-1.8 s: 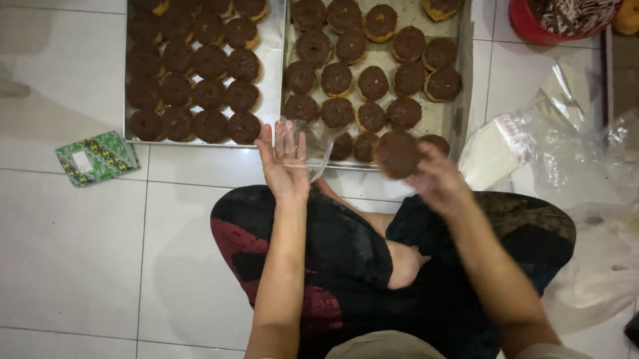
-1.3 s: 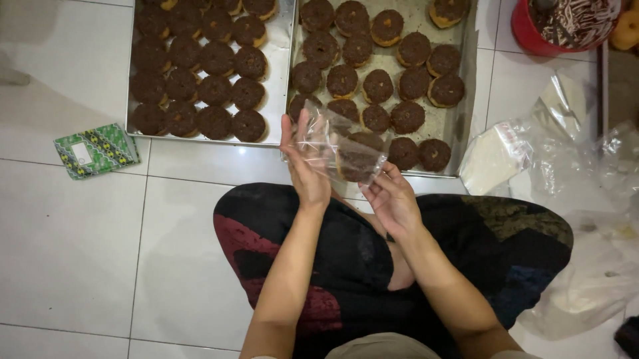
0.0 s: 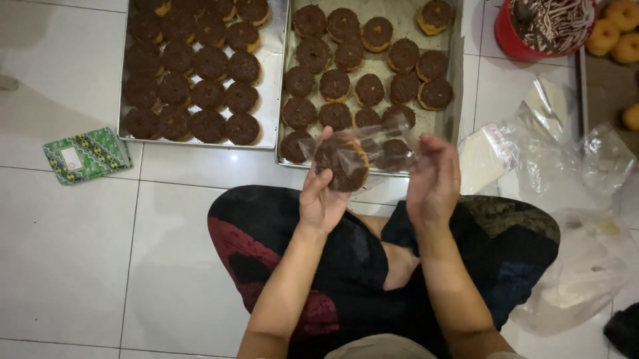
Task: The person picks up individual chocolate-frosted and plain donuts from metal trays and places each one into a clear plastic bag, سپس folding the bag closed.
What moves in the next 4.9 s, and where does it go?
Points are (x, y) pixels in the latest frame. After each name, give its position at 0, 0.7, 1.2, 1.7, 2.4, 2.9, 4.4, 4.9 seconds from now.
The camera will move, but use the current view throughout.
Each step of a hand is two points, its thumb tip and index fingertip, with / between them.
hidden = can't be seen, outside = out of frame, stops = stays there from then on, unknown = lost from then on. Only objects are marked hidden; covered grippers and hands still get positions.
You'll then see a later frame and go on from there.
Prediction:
chocolate-frosted donut: (341, 163) (290, 250) (258, 259) (258, 249) (254, 246) (252, 245) (240, 213) (246, 210)
clear plastic bag: (361, 152) (286, 238) (256, 242) (261, 231) (261, 229) (252, 229) (243, 223) (247, 212)
left hand: (331, 170)/(328, 127) (267, 235)/(266, 233) (226, 228)/(230, 226) (229, 202)/(235, 204) (241, 194)/(236, 197) (208, 207)/(213, 211) (230, 255)/(229, 254) (229, 246)/(232, 250)
right hand: (456, 152)/(434, 143) (300, 265)/(295, 214) (273, 204)/(270, 202) (259, 177)/(255, 179) (238, 197)/(229, 186) (395, 182)/(396, 183) (278, 229)/(277, 225) (292, 207)/(291, 203)

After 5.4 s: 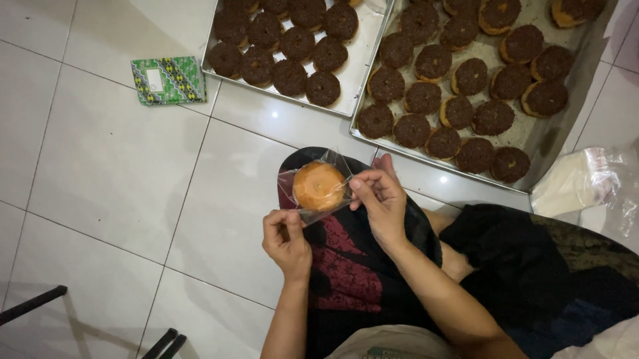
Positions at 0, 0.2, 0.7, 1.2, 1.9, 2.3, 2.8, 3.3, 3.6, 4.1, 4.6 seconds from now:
chocolate-frosted donut: (319, 186) (320, 189) (321, 192) (318, 195) (295, 195) (249, 143) (242, 125) stops
clear plastic bag: (318, 187) (319, 189) (319, 191) (319, 193) (300, 194) (250, 144) (242, 125) stops
left hand: (293, 211)/(295, 215) (287, 213)/(293, 217) (290, 213)/(295, 218) (288, 205)/(291, 212) (302, 200)/(282, 184) (249, 137)/(240, 142) (241, 136)/(215, 124) (260, 124)/(230, 108) (383, 136)/(365, 106) (461, 154)/(464, 128) (460, 153)/(460, 134)
right hand: (354, 179)/(355, 178) (361, 176)/(361, 176) (358, 180)/(359, 178) (347, 181)/(355, 173) (330, 182)/(309, 173) (348, 176)/(338, 168) (351, 176)/(345, 166) (452, 185)/(448, 173) (603, 160)/(618, 150) (556, 148)/(575, 121) outside

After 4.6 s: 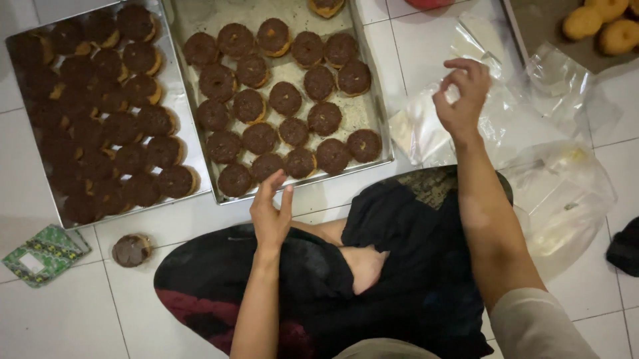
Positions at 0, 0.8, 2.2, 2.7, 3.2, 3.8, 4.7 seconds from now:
clear plastic bag: (439, 115) (296, 219) (281, 221) (286, 222) (293, 225) (277, 208) (258, 198)
left hand: (291, 189)/(281, 173) (311, 243)/(273, 179) (269, 195)/(281, 184) (273, 201)/(277, 195) (303, 237)/(311, 229) (238, 196)/(248, 179) (198, 193)/(208, 180)
right hand: (441, 91)/(445, 93) (309, 197)/(314, 205) (278, 224)/(267, 207) (291, 238)/(281, 213) (283, 241)/(271, 208) (272, 252)/(253, 222) (367, 89)/(362, 83)

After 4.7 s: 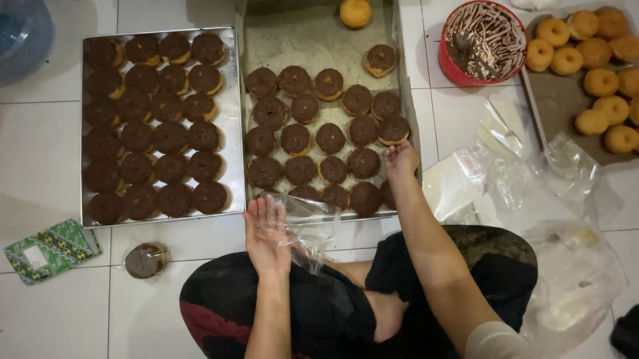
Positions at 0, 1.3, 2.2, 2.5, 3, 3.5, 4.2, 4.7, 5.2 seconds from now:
chocolate-frosted donut: (393, 130) (342, 216) (321, 215) (311, 224) (301, 208) (317, 209) (327, 217) (309, 244) (246, 318)
clear plastic bag: (298, 227) (291, 216) (297, 214) (308, 214) (312, 202) (321, 204) (332, 206) (308, 231) (243, 302)
left hand: (243, 212)/(252, 201) (234, 209)/(243, 192) (243, 218)/(249, 194) (248, 219)/(258, 184) (299, 208)/(295, 197) (267, 234)/(298, 186) (323, 228)/(307, 191) (286, 290)/(280, 240) (209, 290)/(217, 288)
right hand: (404, 142)/(400, 136) (348, 235)/(355, 229) (334, 234)/(343, 228) (330, 229)/(336, 217) (355, 207)/(350, 196) (347, 197)/(353, 180) (396, 154)/(382, 166) (326, 238)/(316, 209) (245, 316)/(235, 271)

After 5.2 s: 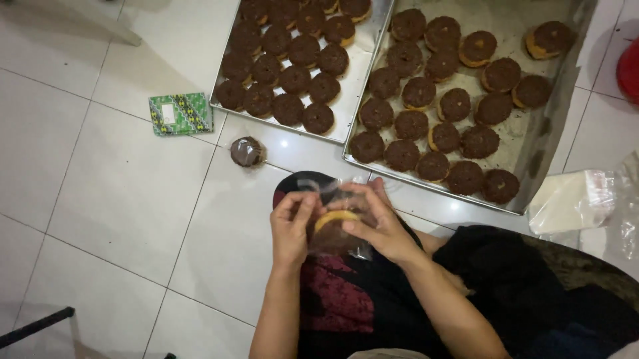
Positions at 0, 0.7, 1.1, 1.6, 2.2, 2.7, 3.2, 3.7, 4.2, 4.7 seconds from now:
chocolate-frosted donut: (337, 231) (311, 203) (312, 208) (324, 212) (326, 214) (327, 218) (325, 218) (249, 190) (224, 172) (232, 164)
clear plastic bag: (337, 217) (310, 204) (310, 211) (320, 216) (323, 217) (323, 219) (321, 221) (247, 190) (225, 173) (232, 164)
left hand: (311, 196)/(315, 199) (267, 222)/(278, 229) (281, 236)/(287, 233) (297, 240)/(296, 243) (299, 230)/(298, 236) (300, 235)/(297, 238) (287, 246)/(273, 240) (252, 187)/(244, 184) (214, 189)/(223, 196) (262, 171)/(225, 159)
right hand: (342, 227)/(341, 188) (345, 203)/(343, 202) (345, 211)/(341, 211) (362, 217)/(361, 210) (361, 212)/(362, 208) (355, 207)/(356, 204) (345, 203)/(346, 186) (344, 198)/(336, 177) (389, 195)/(381, 182) (441, 197)/(435, 185)

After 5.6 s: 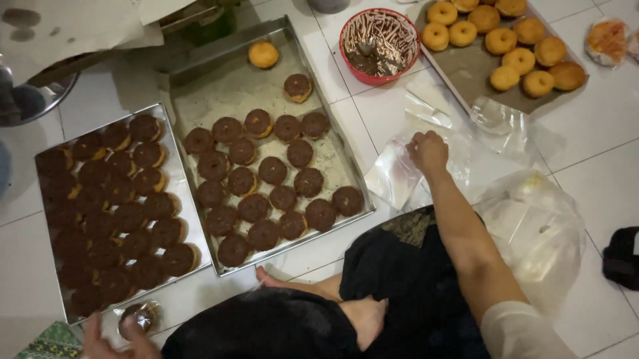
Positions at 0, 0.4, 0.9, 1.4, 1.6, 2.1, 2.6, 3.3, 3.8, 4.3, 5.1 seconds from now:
left hand: (141, 309)/(105, 307) (265, 240)/(254, 221) (263, 235)/(254, 219) (264, 232)/(259, 217) (263, 232)/(258, 217) (260, 229)/(258, 216) (262, 229)/(260, 216) (263, 229)/(261, 218) (263, 228)/(261, 216) (264, 230)/(263, 218) (269, 233)/(245, 210)
right hand: (412, 149)/(414, 147) (409, 141)/(408, 138) (400, 154)/(403, 158) (390, 151)/(385, 148) (390, 155)/(389, 156) (402, 162)/(402, 148) (390, 157)/(397, 157) (400, 175)/(400, 164) (380, 159)/(396, 160) (396, 175)/(393, 176) (399, 173)/(403, 161)

